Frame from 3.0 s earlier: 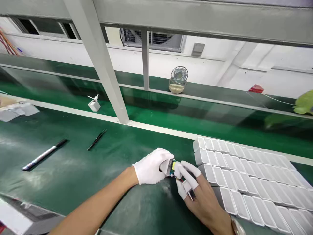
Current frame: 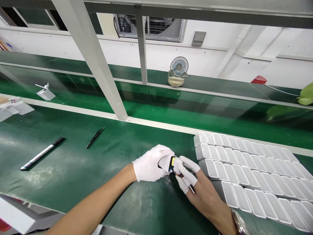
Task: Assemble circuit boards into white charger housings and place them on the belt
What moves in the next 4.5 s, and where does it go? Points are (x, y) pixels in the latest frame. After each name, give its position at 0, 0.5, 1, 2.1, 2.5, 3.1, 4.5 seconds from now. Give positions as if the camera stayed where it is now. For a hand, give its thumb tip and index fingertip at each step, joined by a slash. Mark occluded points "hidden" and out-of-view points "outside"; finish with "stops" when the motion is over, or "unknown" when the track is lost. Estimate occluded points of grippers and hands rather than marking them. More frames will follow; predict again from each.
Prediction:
white charger housing: (165, 163) (165, 163) (166, 163) (167, 163) (169, 164) (173, 166) (172, 168)
left hand: (168, 169)/(175, 156) (166, 169)/(175, 155) (166, 169)/(175, 154) (168, 170)/(176, 155) (168, 171)/(178, 157) (173, 173)/(178, 163) (172, 178)/(176, 159)
right hand: (183, 179)/(179, 165) (183, 178)/(181, 164) (183, 179)/(179, 164) (180, 183)/(181, 164) (181, 180)/(180, 164) (178, 178)/(181, 159) (179, 176)/(177, 161)

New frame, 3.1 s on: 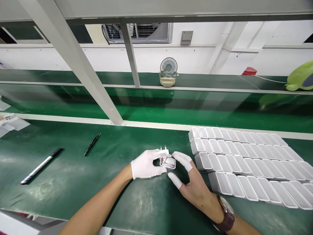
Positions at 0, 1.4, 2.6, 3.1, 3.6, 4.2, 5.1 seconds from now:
white charger housing: (168, 163) (167, 166) (162, 171) (146, 164) (156, 168) (155, 168) (155, 175)
circuit board with wired plug cap: (166, 161) (165, 163) (171, 177) (169, 170) (167, 168) (168, 170) (163, 175)
left hand: (168, 170)/(173, 160) (168, 174)/(171, 157) (164, 170)/(166, 164) (155, 176)/(153, 155) (163, 174)/(164, 167) (161, 173)/(161, 152) (162, 178)/(162, 159)
right hand: (174, 174)/(175, 156) (174, 172)/(171, 158) (169, 182)/(171, 184) (175, 180)/(177, 184) (173, 179)/(173, 158) (181, 182)/(179, 166) (176, 187)/(171, 172)

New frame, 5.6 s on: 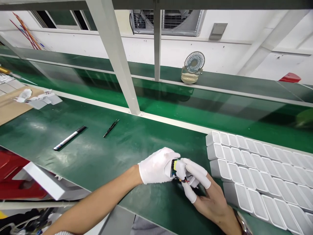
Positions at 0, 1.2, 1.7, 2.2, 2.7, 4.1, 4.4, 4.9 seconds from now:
white charger housing: (170, 168) (170, 170) (172, 170) (175, 166) (177, 165) (172, 166) (173, 166) (177, 167)
circuit board with wired plug cap: (178, 170) (177, 171) (178, 170) (173, 166) (174, 161) (170, 165) (169, 165) (183, 153)
left hand: (176, 174)/(179, 160) (179, 178)/(179, 166) (177, 175)/(179, 170) (175, 176)/(181, 163) (173, 170)/(177, 156) (173, 175)/(177, 163) (173, 176)/(175, 164) (177, 186)/(179, 146)
right hand: (189, 184)/(189, 167) (188, 185)/(187, 169) (186, 182)/(184, 168) (191, 175)/(187, 162) (183, 176)/(175, 167) (178, 176)/(177, 163) (176, 176)/(170, 163) (186, 161)/(178, 156)

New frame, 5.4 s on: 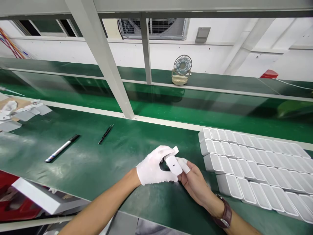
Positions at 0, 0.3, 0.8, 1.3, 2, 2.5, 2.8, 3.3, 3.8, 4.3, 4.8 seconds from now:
white charger housing: (174, 164) (173, 165) (182, 156) (181, 160) (179, 165) (175, 162) stops
circuit board with wired plug cap: (173, 153) (173, 153) (194, 146) (190, 146) (177, 151) (172, 156) stops
left hand: (175, 179)/(178, 150) (173, 178)/(177, 152) (164, 199)/(165, 199) (179, 163)/(179, 137) (185, 177)/(185, 152) (170, 169)/(173, 154) (172, 167)/(172, 160) stops
right hand: (180, 160)/(173, 159) (180, 161)/(173, 161) (189, 163)/(194, 155) (189, 163)/(187, 155) (187, 160)/(179, 158) (180, 169)/(176, 157) (179, 171)/(172, 160) (180, 170)/(179, 159) (179, 170)/(176, 159) (180, 171)/(174, 160) (180, 171)/(178, 160)

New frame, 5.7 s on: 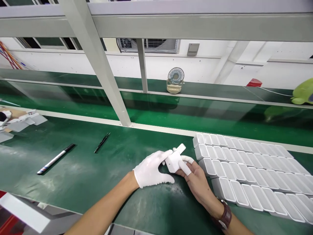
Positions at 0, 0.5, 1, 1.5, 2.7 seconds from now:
circuit board with wired plug cap: (179, 151) (170, 153) (172, 152) (176, 152) (180, 161)
left hand: (172, 177)/(172, 149) (173, 177)/(173, 152) (174, 178)/(173, 153) (173, 177)/(173, 154) (163, 169)/(173, 158)
right hand: (182, 163)/(178, 159) (180, 163)/(171, 163) (180, 163)/(173, 163) (179, 163)/(173, 163) (177, 172)/(173, 162)

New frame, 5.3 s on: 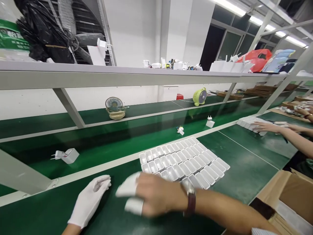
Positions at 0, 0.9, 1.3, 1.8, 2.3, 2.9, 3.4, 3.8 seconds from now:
circuit board with wired plug cap: (180, 131) (159, 132) (96, 194) outside outside outside outside outside
white charger housing: (154, 192) (154, 192) (154, 192) (154, 192) (154, 192) (150, 196) (104, 206) (106, 206)
left hand: (110, 181)/(109, 178) (112, 183)/(113, 184) (113, 187)/(115, 186) (114, 195)/(116, 190) (118, 198)/(122, 189) (151, 206)/(148, 207) (105, 217)/(105, 202) (110, 221)/(107, 197)
right hand: (137, 186)/(128, 172) (158, 133)/(158, 131) (122, 193)/(117, 194) outside outside/(119, 231) outside outside/(121, 223) outside

